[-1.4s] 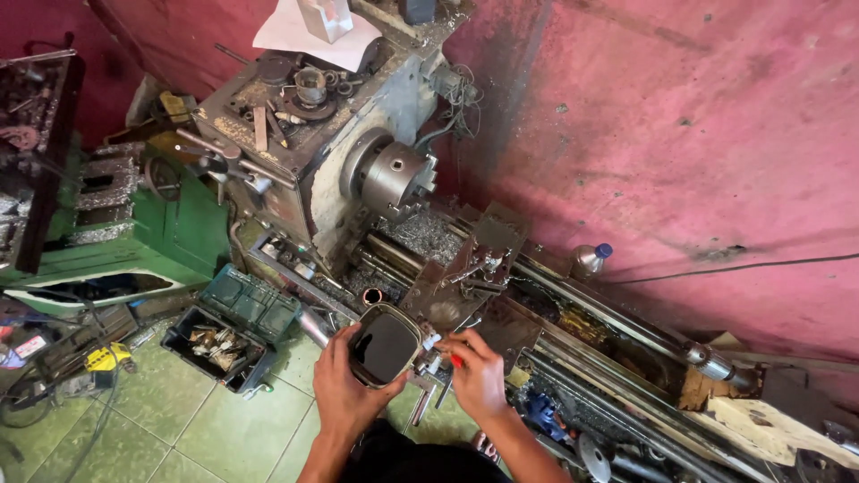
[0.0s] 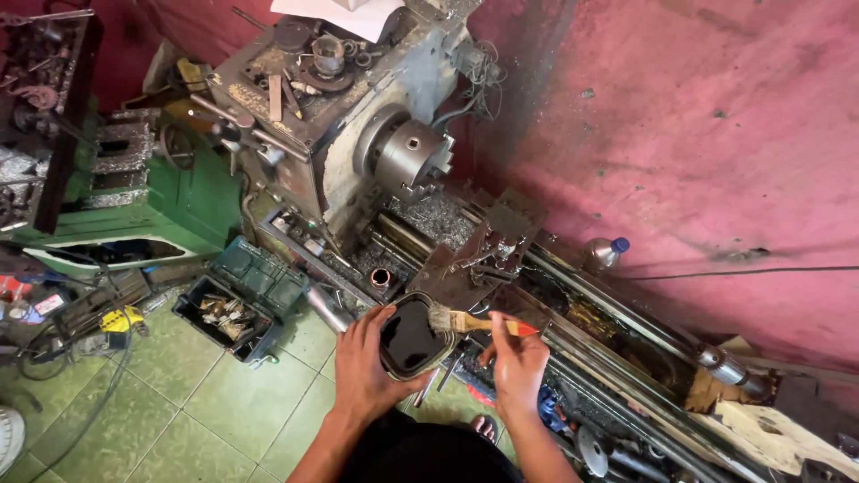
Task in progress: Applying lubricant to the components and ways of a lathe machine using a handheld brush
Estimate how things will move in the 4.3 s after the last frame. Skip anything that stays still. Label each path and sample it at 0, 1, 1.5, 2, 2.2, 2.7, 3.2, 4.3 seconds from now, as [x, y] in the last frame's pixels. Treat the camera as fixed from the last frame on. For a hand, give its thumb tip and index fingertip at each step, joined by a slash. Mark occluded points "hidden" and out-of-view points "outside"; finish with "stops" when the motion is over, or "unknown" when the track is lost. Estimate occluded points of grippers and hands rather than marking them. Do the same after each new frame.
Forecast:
square oil container: [415, 335] [395, 322] stops
red-handled paintbrush: [481, 323] [503, 313] [493, 337] [511, 320] [494, 332] [494, 331] [485, 324] [489, 336]
left hand: [433, 375]/[393, 307] [417, 358]/[369, 303] stops
right hand: [495, 319]/[486, 322] [507, 319]/[507, 314] [495, 343]/[493, 337] [512, 330]/[513, 321] [492, 335]/[488, 327] [492, 328]/[489, 320] [484, 333]/[480, 328] [488, 337]/[487, 327]

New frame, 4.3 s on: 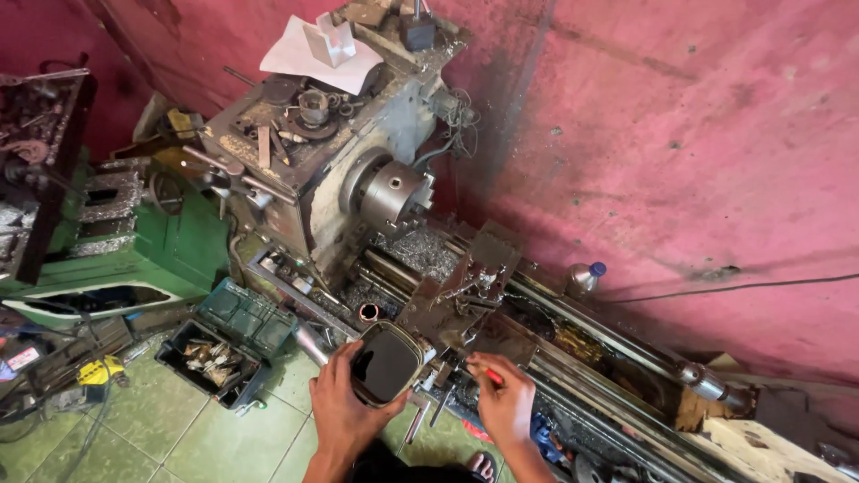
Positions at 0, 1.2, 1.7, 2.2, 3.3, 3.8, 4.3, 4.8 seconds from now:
square oil container: [385, 364] [380, 360] [368, 356] [365, 360] stops
red-handled paintbrush: [476, 366] [465, 370] [465, 347] [456, 349] [442, 346] [454, 334] [462, 338] [472, 334]
left hand: [406, 395]/[359, 345] [402, 392]/[354, 344] [391, 383]/[340, 341] [387, 388]/[338, 344] [392, 389]/[341, 347] stops
right hand: [476, 368]/[473, 358] [462, 369]/[459, 364] [468, 356]/[462, 343] [458, 347]/[450, 343] [445, 353]/[435, 348] [459, 332]/[454, 331] [467, 336]/[467, 335] [468, 331]/[470, 326]

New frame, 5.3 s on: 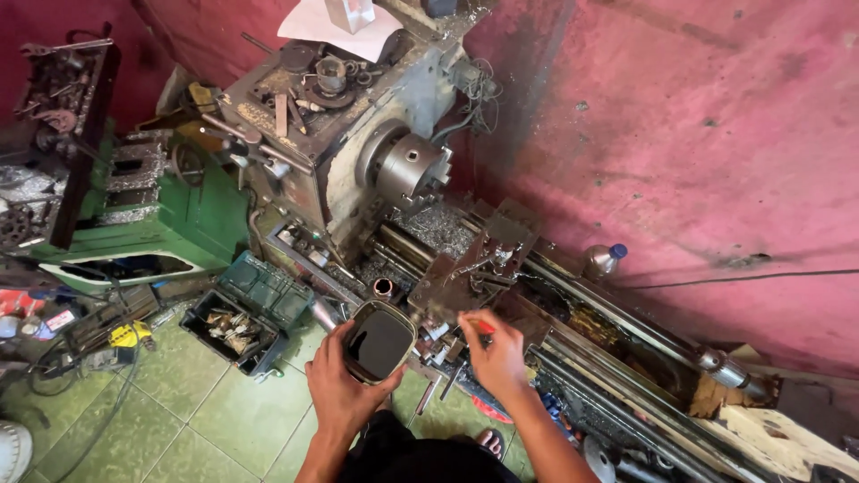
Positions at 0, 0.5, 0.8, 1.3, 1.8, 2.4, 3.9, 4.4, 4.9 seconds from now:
red-handled paintbrush: [460, 319] [473, 341] [465, 325] [462, 327] [468, 319] [454, 309] [478, 362] [485, 352] [477, 357]
right hand: [463, 322]/[461, 321] [471, 336]/[471, 351] [470, 332]/[467, 327] [465, 327]/[466, 324] [463, 319]/[466, 327] [449, 308]/[452, 314] [479, 365]/[478, 365] [486, 346]/[483, 348] [480, 354]/[477, 357]

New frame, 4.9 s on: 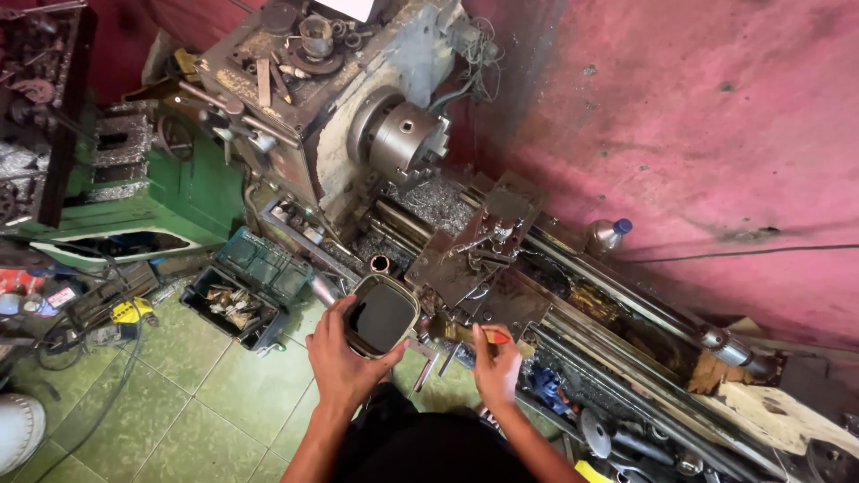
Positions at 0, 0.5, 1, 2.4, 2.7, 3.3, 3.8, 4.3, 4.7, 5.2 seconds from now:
square oil container: [380, 315] [390, 311] [428, 283] [422, 305] [421, 302] [416, 297] [416, 293] [420, 292] [422, 292] [414, 297]
red-handled paintbrush: [474, 334] [466, 337] [486, 338] [464, 361] [461, 353] [479, 330] [475, 343] [498, 329] [482, 351] [483, 349]
left hand: [403, 344]/[354, 299] [410, 344]/[364, 294] [451, 312]/[402, 261] [448, 339]/[395, 285] [446, 337]/[396, 283] [439, 331]/[391, 280] [439, 323]/[390, 274] [442, 321]/[396, 272] [445, 323]/[398, 274] [436, 330]/[391, 281]
right hand: [477, 331]/[474, 334] [465, 331]/[463, 335] [478, 335]/[481, 341] [470, 365]/[459, 366] [465, 354]/[449, 354] [472, 333]/[470, 331] [481, 354]/[476, 337] [516, 332]/[501, 318] [496, 360]/[477, 354] [488, 357]/[476, 353]

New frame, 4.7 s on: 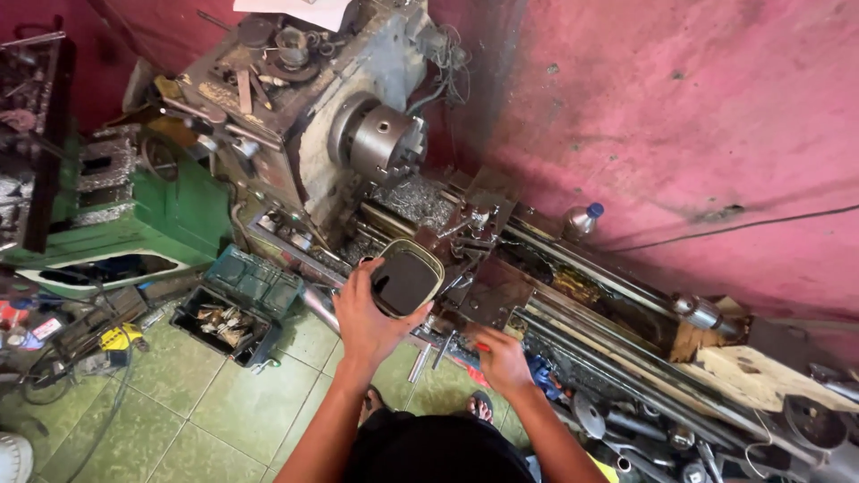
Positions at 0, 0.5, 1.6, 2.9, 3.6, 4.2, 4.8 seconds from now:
square oil container: [405, 279] [399, 285] [387, 284] [388, 288] [383, 296] [428, 298] [435, 293]
red-handled paintbrush: [470, 338] [471, 336] [481, 285] [480, 275] [472, 279] [462, 308] [487, 299]
left hand: [429, 306]/[381, 264] [422, 316]/[376, 270] [411, 312]/[362, 268] [409, 318]/[361, 272] [406, 327]/[357, 280] [449, 336]/[405, 274] [458, 326]/[413, 270]
right hand: [484, 346]/[465, 341] [476, 344]/[464, 340] [485, 277]/[484, 285] [488, 288]/[478, 281] [481, 290]/[470, 281] [462, 315]/[460, 309] [488, 303]/[487, 296]

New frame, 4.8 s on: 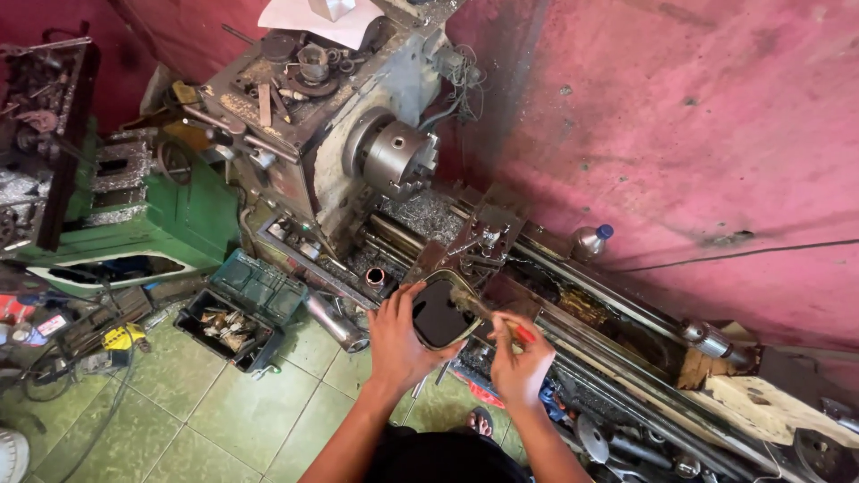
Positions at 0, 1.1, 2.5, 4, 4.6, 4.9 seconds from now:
square oil container: [444, 310] [422, 312] [422, 316] [425, 311] stops
red-handled paintbrush: [497, 318] [514, 293] [533, 259] [529, 244] [529, 241] [517, 263]
left hand: [466, 344]/[423, 286] [444, 350]/[400, 288] [448, 346]/[400, 293] [449, 340]/[402, 289] stops
right hand: [498, 322]/[496, 315] [529, 302]/[525, 302] [548, 256]/[539, 262] [537, 252]/[534, 248] [535, 243]/[532, 239] [517, 263]/[515, 264]

